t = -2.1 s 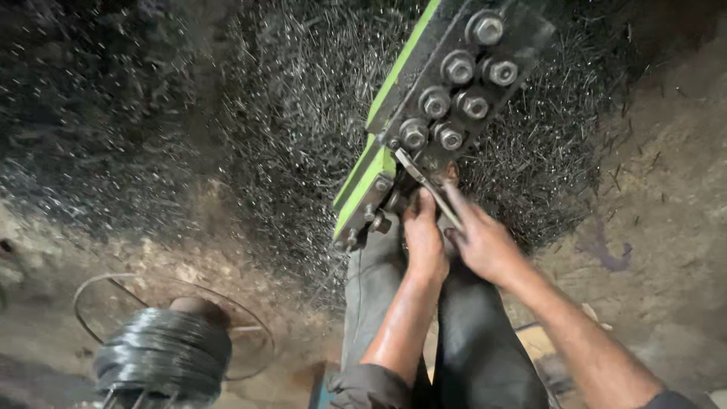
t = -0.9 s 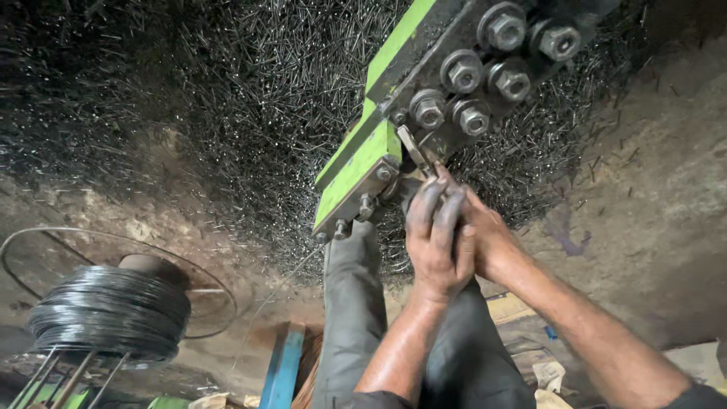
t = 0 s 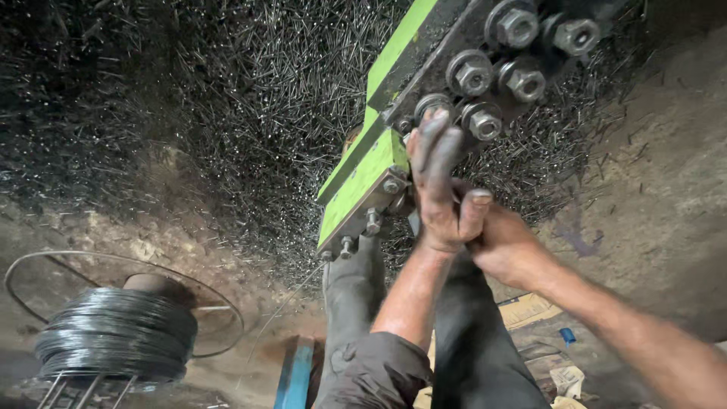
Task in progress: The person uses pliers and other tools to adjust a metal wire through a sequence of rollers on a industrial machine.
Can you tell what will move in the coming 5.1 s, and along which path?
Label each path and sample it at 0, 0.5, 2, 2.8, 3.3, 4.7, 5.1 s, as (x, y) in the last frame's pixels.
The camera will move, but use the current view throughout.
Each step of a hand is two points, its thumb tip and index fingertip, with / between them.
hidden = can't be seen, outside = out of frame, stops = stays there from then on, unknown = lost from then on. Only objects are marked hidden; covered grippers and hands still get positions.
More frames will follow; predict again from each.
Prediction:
metal pliers: (442, 172) (434, 167) (467, 188) (498, 144) (579, 276) (506, 117) (522, 107)
strand of steel wire: (307, 279) (307, 273) hidden hidden (366, 272) (323, 251) (319, 253)
left hand: (487, 195)/(458, 135) (501, 191)/(474, 137) (445, 135)/(412, 88) (453, 123)/(430, 86) (532, 258)/(544, 238) (425, 171)/(436, 118) (427, 175)/(442, 115)
right hand: (475, 237)/(455, 191) (479, 233)/(460, 184) (482, 227)/(473, 209) (483, 180)/(490, 173) (576, 285)/(593, 249) (572, 184)/(597, 150) (580, 221)/(606, 188)

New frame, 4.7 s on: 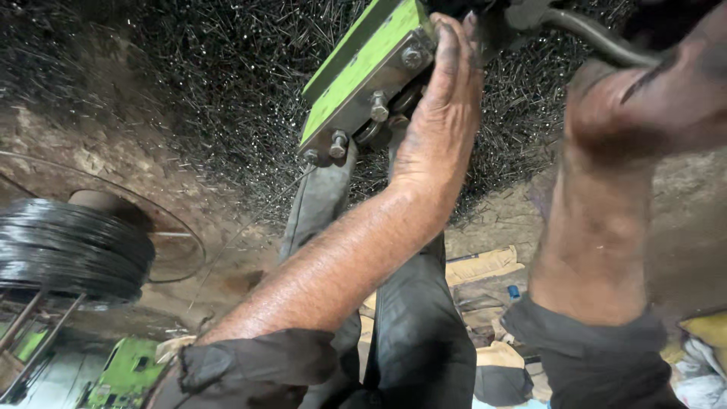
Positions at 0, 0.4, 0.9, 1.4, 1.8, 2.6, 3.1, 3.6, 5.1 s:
metal pliers: (579, 28) (608, 14) (608, 39) (589, 193) (505, 220) (507, 89) (504, 111) (430, 207) (356, 192)
left hand: (440, 101)/(473, 22) (441, 107)/(482, 20) (441, 118)/(484, 38) (532, 186)/(509, 145) (496, 192)/(495, 179) (465, 215)/(466, 204) (457, 203)/(443, 180) (409, 237)/(403, 217) outside
right hand: (649, 138)/(695, 97) (640, 192)/(686, 154) (634, 169)/(684, 126) (615, 279)/(647, 239) (524, 285)/(532, 217) (529, 131)/(538, 112) (495, 163)/(492, 136) (431, 248)/(425, 208) (358, 196)/(367, 176)

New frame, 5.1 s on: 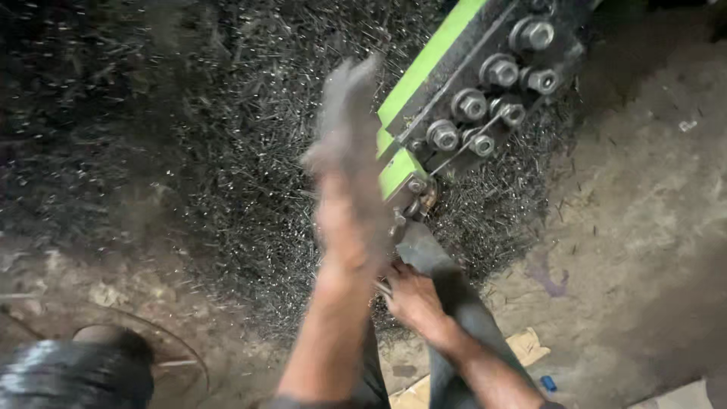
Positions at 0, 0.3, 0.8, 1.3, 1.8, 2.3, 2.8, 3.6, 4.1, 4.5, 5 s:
metal pliers: (382, 286) (356, 279) (356, 278) (361, 274) (445, 269) (375, 275) (366, 286) (380, 302) (373, 280) (390, 278) (461, 298)
strand of steel wire: hidden (319, 274) (337, 276) (338, 274) (328, 288) (330, 287) (313, 288) (334, 289) (325, 274) stops
left hand: (276, 165)/(310, 99) (312, 282)/(312, 267) (325, 295)/(323, 294) (327, 293)/(329, 298) (317, 307)/(312, 295) (372, 274)/(374, 262) (369, 270)/(371, 262) (377, 305)/(359, 287) (374, 280)/(364, 260) (386, 280)/(377, 265) (458, 277)/(457, 267)
right hand: (384, 290)/(388, 272) (371, 293)/(378, 263) (350, 301)/(365, 283) (363, 291)/(374, 276) (450, 282)/(451, 266) (395, 300)/(385, 270) (386, 306)/(397, 279) (383, 327)/(386, 292) (390, 306)/(379, 265) (415, 303)/(403, 274) (465, 320)/(466, 291)

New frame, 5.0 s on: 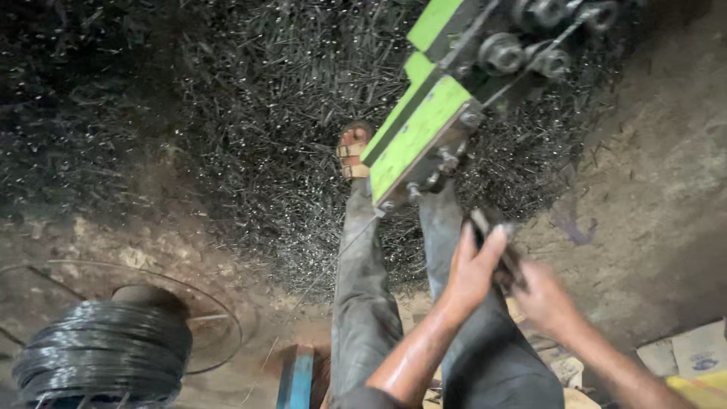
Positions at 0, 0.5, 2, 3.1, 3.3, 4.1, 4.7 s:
metal pliers: (500, 252) (509, 117) (480, 128) (515, 125) (515, 120) (502, 141) (481, 127)
strand of steel wire: (359, 234) (359, 234) (346, 248) (364, 244) (369, 240) (362, 243) (376, 239)
left hand: (503, 230)/(499, 219) (542, 133)/(497, 114) (513, 157)/(479, 135) (518, 109)/(499, 128) (511, 109)/(500, 133) (504, 133)/(490, 138) (505, 154)/(490, 150)
right hand: (501, 275)/(501, 246) (546, 154)/(541, 112) (510, 155)/(510, 142) (534, 163)/(545, 137) (538, 159)/(557, 151) (517, 187)/(519, 137) (478, 186)/(488, 162)

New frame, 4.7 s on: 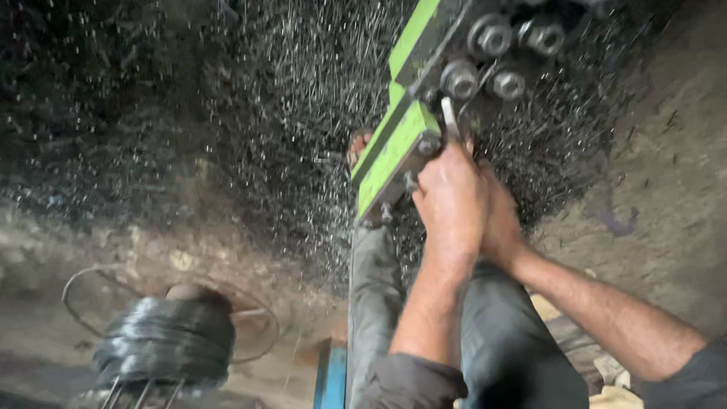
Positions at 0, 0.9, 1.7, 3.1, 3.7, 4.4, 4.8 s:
metal pliers: (453, 134) (481, 159) (524, 166) hidden (536, 117) (543, 137) (551, 138)
strand of steel wire: (351, 250) (449, 100) stops
left hand: (477, 160)/(463, 157) (451, 133)/(447, 78) (452, 135)/(416, 96) (447, 103)/(447, 92) (443, 103)/(439, 87) (446, 109)/(427, 87) (438, 103)/(425, 73)
right hand: (457, 191)/(466, 168) (516, 192)/(492, 156) (532, 211)/(540, 160) (566, 182)/(535, 141) (599, 165)/(551, 125) (580, 137)/(537, 118) (563, 149)/(545, 115)

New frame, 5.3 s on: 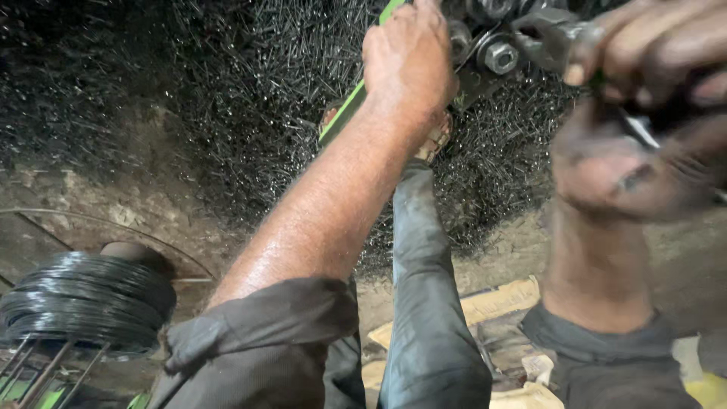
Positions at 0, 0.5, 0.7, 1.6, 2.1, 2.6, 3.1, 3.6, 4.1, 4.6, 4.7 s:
metal pliers: (608, 80) (596, 158) (571, 186) (545, 76) (570, 88) (532, 217) (423, 252) (412, 238) (354, 216) (327, 210) (322, 212)
strand of steel wire: (446, 58) (446, 58) (446, 58) (446, 58) (446, 58) (446, 58) (446, 58) (325, 178) (352, 184) (310, 195) (306, 196)
left hand: (428, 60)/(417, 20) (435, 100)/(399, 67) (414, 123)/(369, 57) (396, 107)/(356, 42) (395, 111)/(357, 44) (458, 270)/(457, 218) (401, 235)/(383, 213) (308, 227)/(288, 200) (306, 216)/(311, 217) (199, 138)/(253, 113) (192, 140)/(247, 112)
right hand: (602, 77)/(563, 55) (678, 200)/(644, 157) (633, 202)/(599, 169) (569, 124)/(552, 104) (624, 147)/(601, 125) (591, 235)/(556, 221) (477, 291)/(528, 251) (397, 270)/(386, 243) (362, 240)/(359, 193) (345, 223)/(343, 200) (346, 220)/(344, 195)

